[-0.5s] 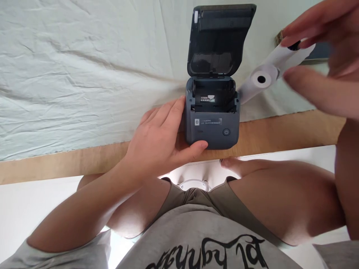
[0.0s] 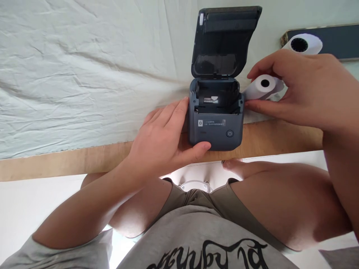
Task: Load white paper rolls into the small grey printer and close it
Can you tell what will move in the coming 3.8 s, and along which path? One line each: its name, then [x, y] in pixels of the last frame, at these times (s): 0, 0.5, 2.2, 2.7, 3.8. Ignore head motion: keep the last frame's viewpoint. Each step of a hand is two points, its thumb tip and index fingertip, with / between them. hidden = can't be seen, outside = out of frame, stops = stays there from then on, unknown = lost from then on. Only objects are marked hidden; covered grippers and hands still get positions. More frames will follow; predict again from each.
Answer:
small grey printer: [217, 99] [217, 99] [217, 112] stops
white paper roll with narrow core: [261, 88] [237, 76] [219, 120] stops
left hand: [204, 141]/[190, 101] [206, 141]/[190, 100] [203, 120]/[190, 105] [208, 147]/[211, 101] [210, 153]/[196, 100]
right hand: [239, 102]/[244, 78] [237, 89]/[215, 52] [259, 55]/[249, 27] [218, 102]/[211, 75] [228, 68]/[252, 104]

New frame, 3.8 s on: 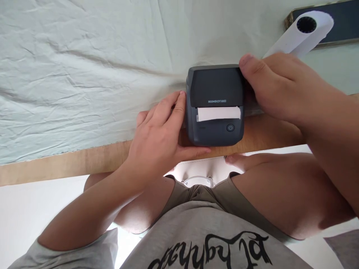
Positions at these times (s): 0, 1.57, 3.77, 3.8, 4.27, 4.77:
small grey printer: [215, 105] [217, 95] hidden hidden hidden hidden
white paper roll with narrow core: [219, 114] [219, 114] [202, 130] [203, 128] [203, 115] [194, 115]
left hand: [211, 150]/[195, 95] [197, 124]/[192, 104] [220, 157]/[226, 114] [219, 156]/[222, 114] [226, 163]/[203, 113] unknown
right hand: [227, 57]/[255, 96] [247, 34]/[262, 50] [203, 116]/[173, 120] [203, 116]/[173, 120] [197, 146]/[186, 69] [227, 123]/[166, 69]

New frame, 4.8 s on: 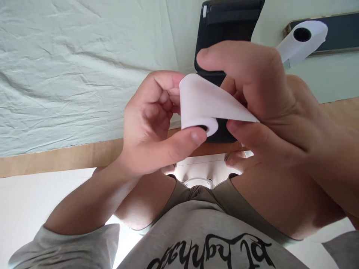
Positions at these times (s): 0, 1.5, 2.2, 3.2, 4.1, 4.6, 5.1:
white paper roll with narrow core: [201, 106] [223, 121] [225, 112] [213, 133] [209, 156] [213, 163] [215, 135]
right hand: [229, 116]/[177, 67] [215, 134]/[197, 95] [214, 108]/[219, 106] [220, 129]/[229, 92] [212, 141]/[222, 96] unknown

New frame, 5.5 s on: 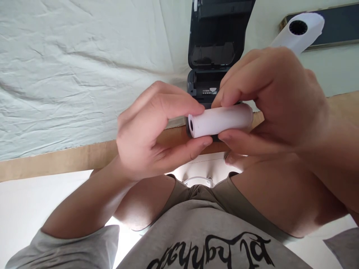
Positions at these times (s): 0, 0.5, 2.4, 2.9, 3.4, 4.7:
small grey printer: [214, 81] [214, 81] [215, 90] [214, 93] [212, 68] [212, 96]
white paper roll with narrow core: [220, 120] [208, 137] [257, 53] stops
white paper roll with wide black core: [296, 34] [296, 34] hidden hidden [213, 115] [213, 76]
left hand: [207, 133]/[200, 124] [224, 141]/[231, 123] [206, 140]/[204, 104] [208, 141]/[204, 115] [212, 132]/[204, 85] [195, 109]/[189, 91]
right hand: [215, 129]/[227, 114] [212, 154]/[206, 112] unknown

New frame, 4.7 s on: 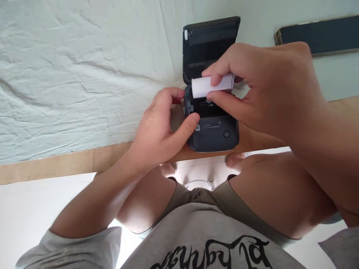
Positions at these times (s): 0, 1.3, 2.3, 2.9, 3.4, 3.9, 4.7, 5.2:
small grey printer: [211, 103] [213, 95] [213, 114] stops
white paper roll with wide black core: [213, 84] [211, 110] [216, 125] stops
left hand: [195, 116]/[190, 99] [198, 119]/[193, 96] [202, 130]/[203, 92] [205, 130]/[203, 112] [212, 151]/[192, 99] [213, 156]/[195, 101] [212, 155]/[192, 104] [200, 134]/[191, 105]
right hand: [213, 89]/[206, 82] [218, 112]/[206, 121] [223, 86]/[270, 111] [209, 104]/[255, 118] [213, 95]/[235, 116] [207, 103]/[244, 115] [206, 98]/[235, 117] [216, 112]/[252, 108]

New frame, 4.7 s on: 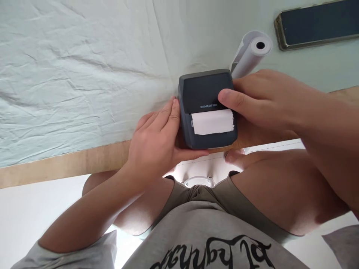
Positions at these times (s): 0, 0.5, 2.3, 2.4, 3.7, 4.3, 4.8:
small grey printer: [208, 109] [209, 108] [208, 94] [207, 94] [207, 93] [203, 77] [203, 77]
white paper roll with narrow core: [251, 55] [251, 55] [251, 55] [251, 55] [259, 73] [207, 140] [195, 123]
white paper roll with wide black core: [213, 122] [213, 122] hidden [288, 40] hidden hidden hidden
left hand: [210, 153]/[187, 100] [195, 131]/[186, 101] [197, 131]/[190, 88] [211, 151]/[197, 90] [213, 157]/[198, 92] [208, 164]/[211, 102] unknown
right hand: [202, 92]/[233, 111] [213, 107]/[250, 102] unknown

